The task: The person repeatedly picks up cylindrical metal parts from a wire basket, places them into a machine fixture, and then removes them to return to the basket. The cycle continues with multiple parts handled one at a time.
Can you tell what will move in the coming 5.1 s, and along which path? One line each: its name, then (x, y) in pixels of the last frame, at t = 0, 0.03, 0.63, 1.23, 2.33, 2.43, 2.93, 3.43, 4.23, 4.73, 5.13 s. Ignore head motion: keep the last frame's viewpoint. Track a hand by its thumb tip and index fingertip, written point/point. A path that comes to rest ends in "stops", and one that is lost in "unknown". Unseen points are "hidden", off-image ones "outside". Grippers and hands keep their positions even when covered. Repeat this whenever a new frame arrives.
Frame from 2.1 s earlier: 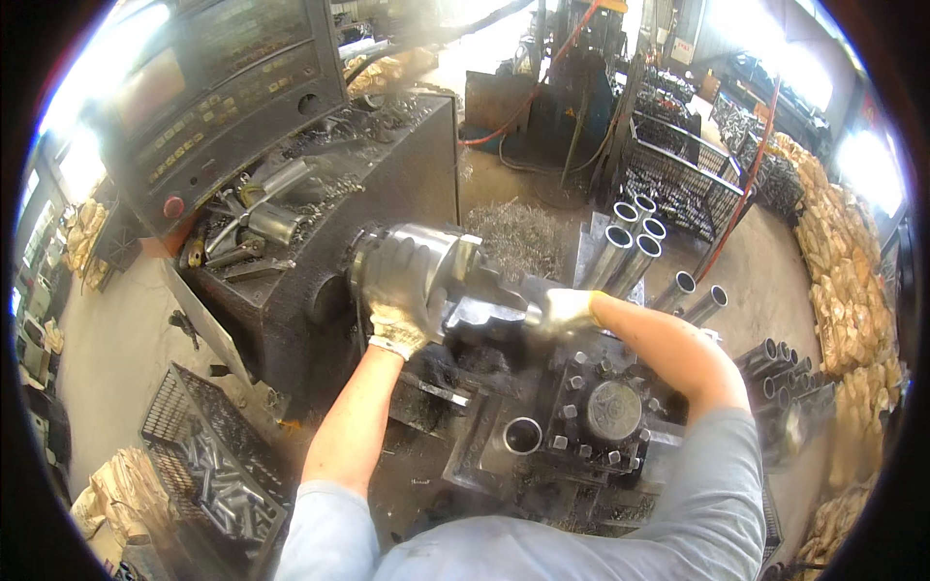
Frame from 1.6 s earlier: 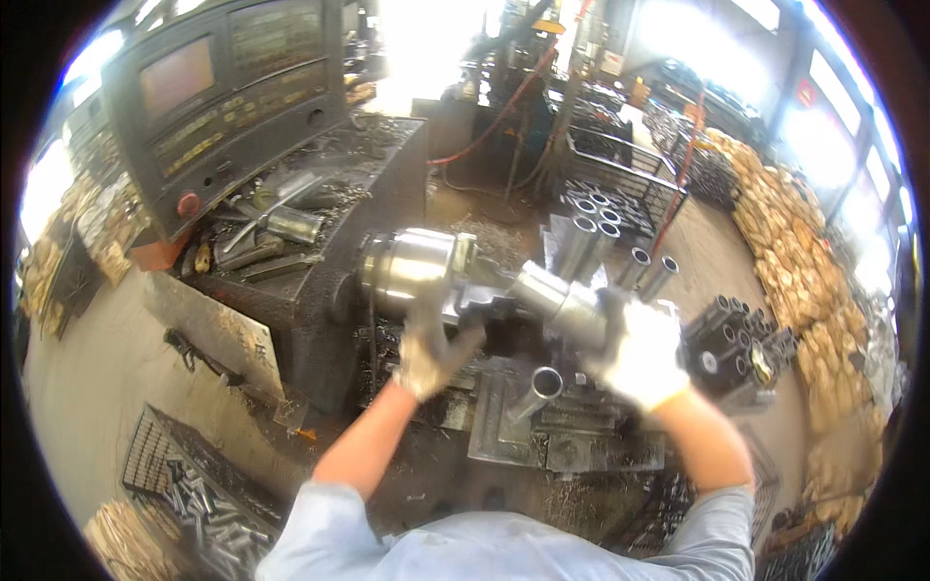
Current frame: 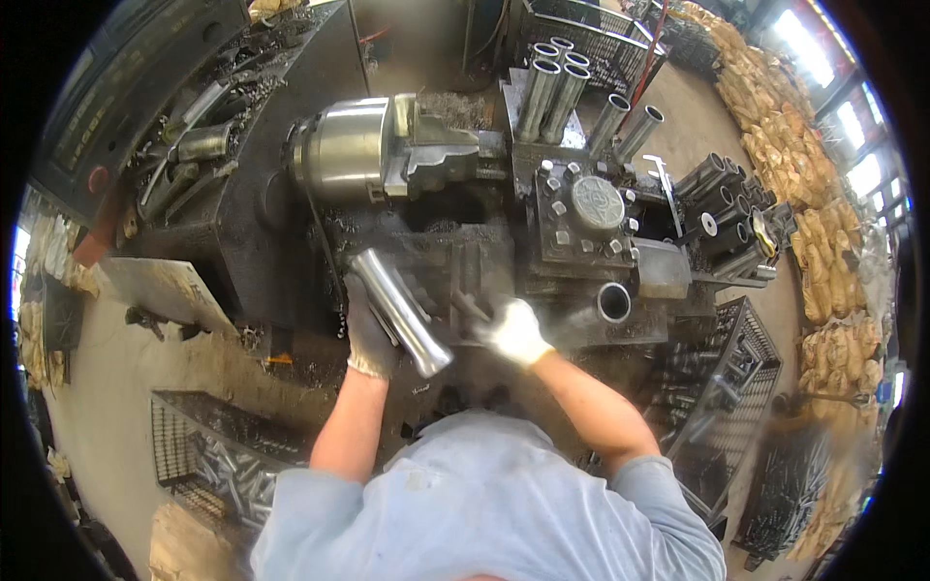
flared steel tube: (596, 309) (596, 309) (596, 309) (596, 309) (596, 309) (596, 309) (596, 309) (590, 310) outside outside outside
flared steel tube: (401, 312) (404, 315) (496, 131) (487, 157) (489, 158) (489, 158) (489, 158) (489, 158) hidden hidden hidden
metal half sleeve: (472, 309) (473, 302) (511, 134) hidden hidden hidden hidden hidden hidden hidden hidden
left hand: (344, 275)/(399, 270) (343, 278)/(401, 274) (398, 281)/(402, 265) (263, 387)/(283, 387) (225, 358)/(204, 354) (188, 278)/(163, 259) (204, 186)/(176, 161) (444, 468)/(432, 463) outside outside/(646, 576) outside
right hand: (472, 323)/(481, 312) (474, 317)/(483, 308) (542, 165)/(528, 119) (510, 183)/(508, 165) (634, 181)/(635, 169) (663, 234)/(661, 220) (640, 362)/(642, 348) (573, 321)/(576, 295) outside outside outside

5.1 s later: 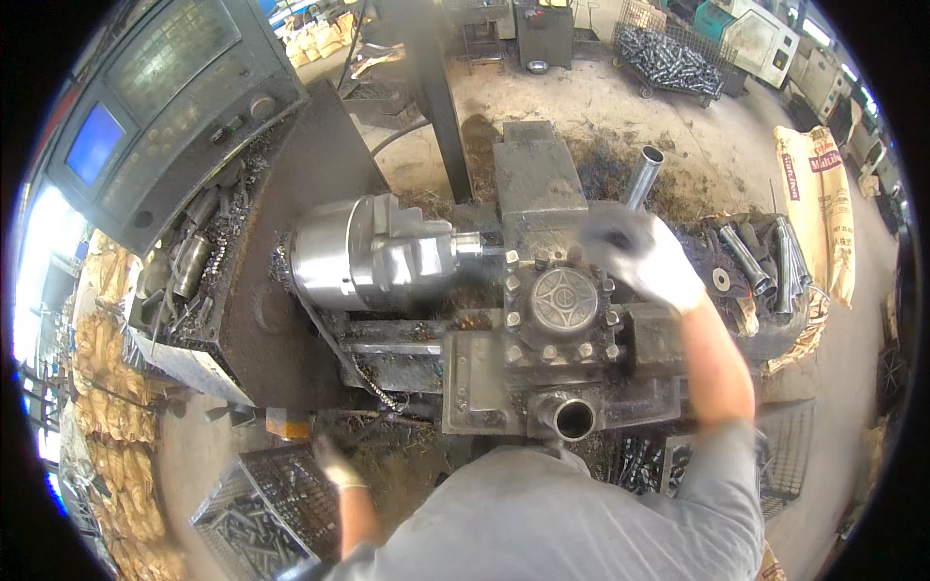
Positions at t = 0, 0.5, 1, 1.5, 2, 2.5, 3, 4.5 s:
flared steel tube: (564, 415) (564, 415) (564, 415) (564, 415) (564, 415) (564, 415) (564, 415) (386, 325)
flared steel tube: (466, 248) (466, 248) (466, 248) (465, 244) (515, 206) (453, 408) (649, 490) hidden
metal half sleeve: hidden hidden hidden hidden (538, 198) (483, 411) (473, 393) (423, 322)
left hand: (321, 433)/(321, 427) (358, 254)/(342, 199) (360, 239)/(344, 188) (358, 246)/(342, 202) (359, 239)/(341, 198) (474, 395)/(478, 379) (417, 388)/(446, 394) (453, 322)/(451, 302)
right hand: (591, 255)/(585, 234) (547, 229)/(551, 230) (549, 199)/(554, 194) (495, 268)/(499, 259) (573, 208)/(571, 191) (483, 449)/(513, 392) (643, 515)/(644, 519) (435, 366)/(413, 274)

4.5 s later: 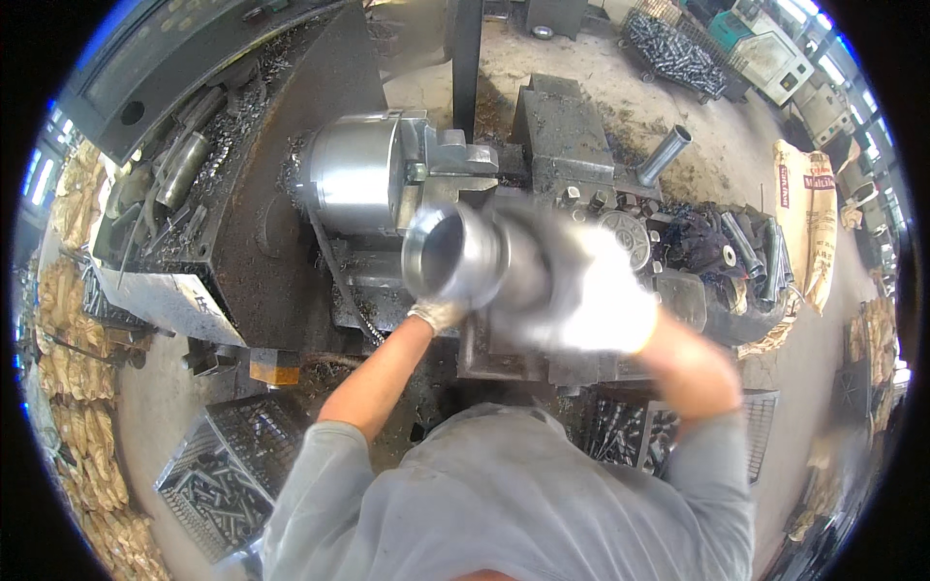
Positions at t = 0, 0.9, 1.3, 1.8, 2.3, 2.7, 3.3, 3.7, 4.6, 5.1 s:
flared steel tube: (487, 259) (500, 172) (508, 175) (508, 175) (508, 175) hidden hidden hidden hidden hidden
flared steel tube: hidden hidden hidden hidden hidden hidden hidden hidden (282, 438) (301, 464)
left hand: (485, 271)/(479, 249) (261, 395)/(278, 397) (268, 386)/(277, 383) (280, 79)/(245, 39) (426, 345)/(414, 333) outside outside outside (237, 535)/(237, 531) (238, 535)/(237, 529)
right hand: (510, 313)/(511, 207) (518, 192)/(502, 170) (573, 178)/(562, 144) (544, 383)/(536, 361) (499, 413)/(486, 398) (398, 509)/(386, 502) (392, 572)/(387, 565) (286, 535)/(285, 530) (285, 445)/(289, 435) (300, 463)/(305, 462)

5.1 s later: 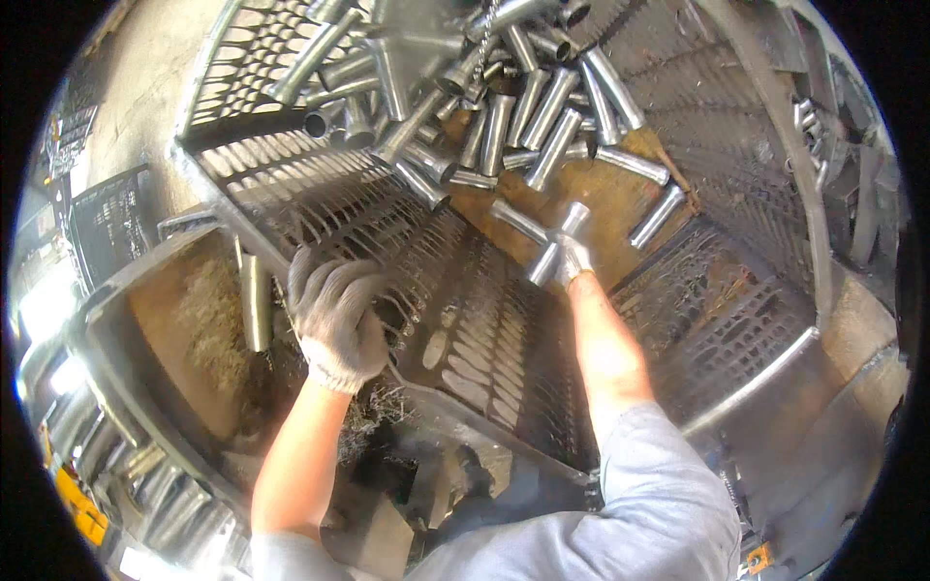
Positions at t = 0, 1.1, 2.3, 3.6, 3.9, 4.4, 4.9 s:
flared steel tube: (291, 570) (291, 570) (291, 570) outside outside outside outside
flared steel tube: (558, 244) outside outside stops
flared steel tube: (520, 222) outside outside outside outside outside outside
left hand: (368, 306)/(375, 279) outside outside outside outside/(362, 580) outside/(376, 576) outside/(374, 571)
right hand: (550, 230)/(550, 232) outside (271, 558)/(266, 550) outside outside outside/(407, 575) outside

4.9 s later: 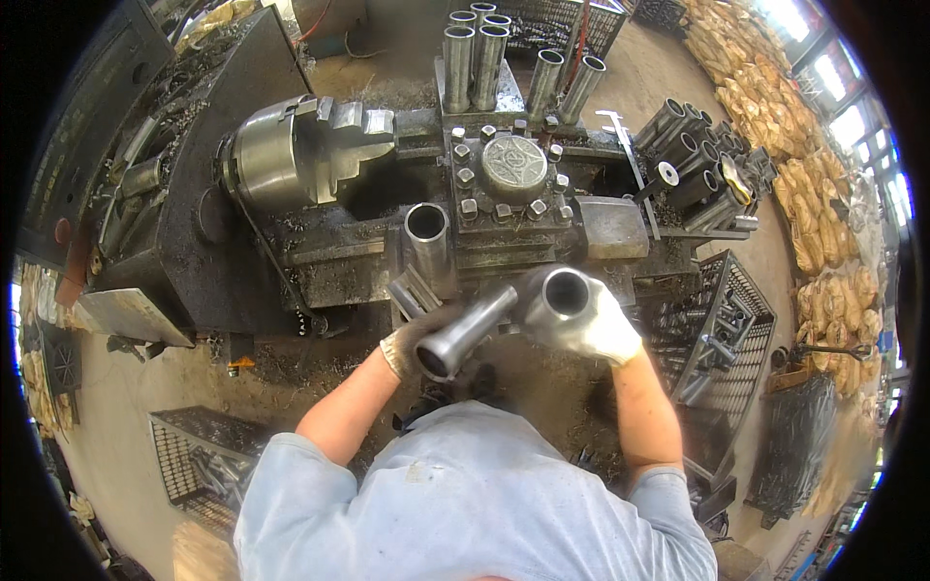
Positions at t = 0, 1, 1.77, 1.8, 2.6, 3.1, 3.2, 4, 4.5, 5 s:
flared steel tube: (558, 298) (527, 286) (527, 286) (527, 286) (527, 286) (527, 286) (527, 286) (433, 399) outside outside
flared steel tube: (466, 333) (334, 284) (415, 135) (413, 136) (417, 134) (417, 134) (417, 134) hidden hidden hidden
metal half sleeve: (413, 295) (365, 289) hidden hidden hidden hidden hidden hidden hidden hidden
metal half sleeve: (453, 334) (349, 300) hidden hidden hidden hidden hidden hidden hidden hidden
left hand: (466, 325)/(480, 311) (300, 291)/(351, 264) (325, 345)/(320, 339) (319, 355)/(318, 354) (218, 378)/(212, 387) (104, 187)/(83, 165) (99, 185)/(77, 168) (432, 521)/(432, 521) (544, 551)/(544, 545) (644, 565)/(652, 552)
right hand: (535, 324)/(527, 285) (353, 336)/(372, 307) (447, 156)/(445, 133) (435, 163)/(436, 141) (525, 103)/(528, 79) (636, 261)/(641, 245) (632, 282)/(633, 261) (443, 385)/(425, 369) outside outside

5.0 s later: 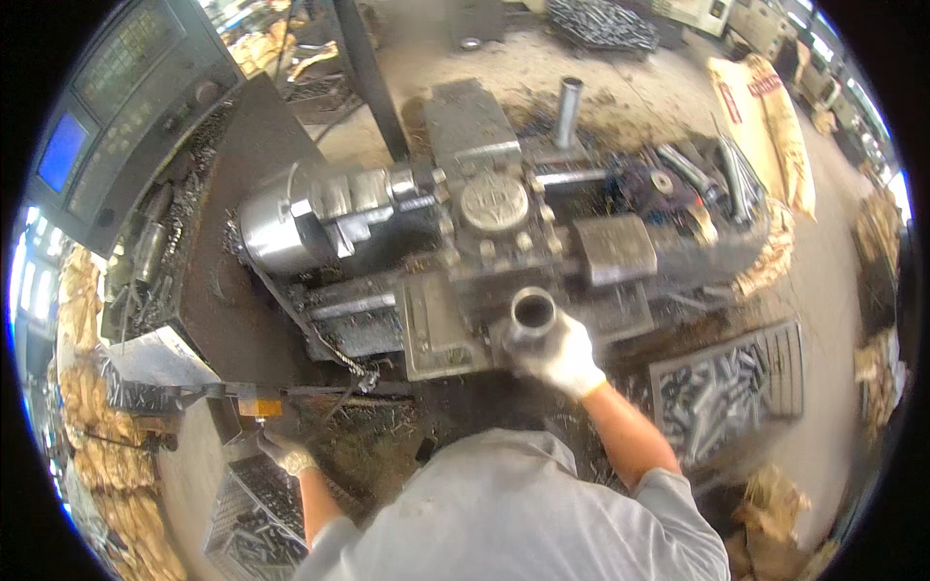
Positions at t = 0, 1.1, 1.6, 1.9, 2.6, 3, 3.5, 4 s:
flared steel tube: (400, 183) (400, 183) (412, 181) (397, 139) (432, 338) (440, 339) (684, 412) hidden
flared steel tube: (530, 322) (529, 324) (529, 324) (529, 324) (529, 324) (529, 324) (529, 324) (441, 393)
metal half sleeve: hidden hidden hidden (374, 138) (357, 401) (367, 383) (382, 356) (382, 356)
metal half sleeve: hidden hidden hidden hidden hidden (425, 335) (391, 368) (412, 396)
left hand: (267, 432)/(263, 432) (316, 195)/(299, 166) (307, 203)/(284, 173) (316, 187)/(288, 165) (443, 323)/(442, 321) (419, 331)/(425, 323) (378, 345)/(397, 344) (389, 351)/(431, 356)
right hand: (507, 343)/(527, 310) (415, 168)/(425, 153) (441, 199)/(446, 191) (463, 149)/(464, 115) (444, 378)/(450, 362) (452, 364)/(453, 380) (676, 444)/(691, 429) (466, 379)/(446, 342)

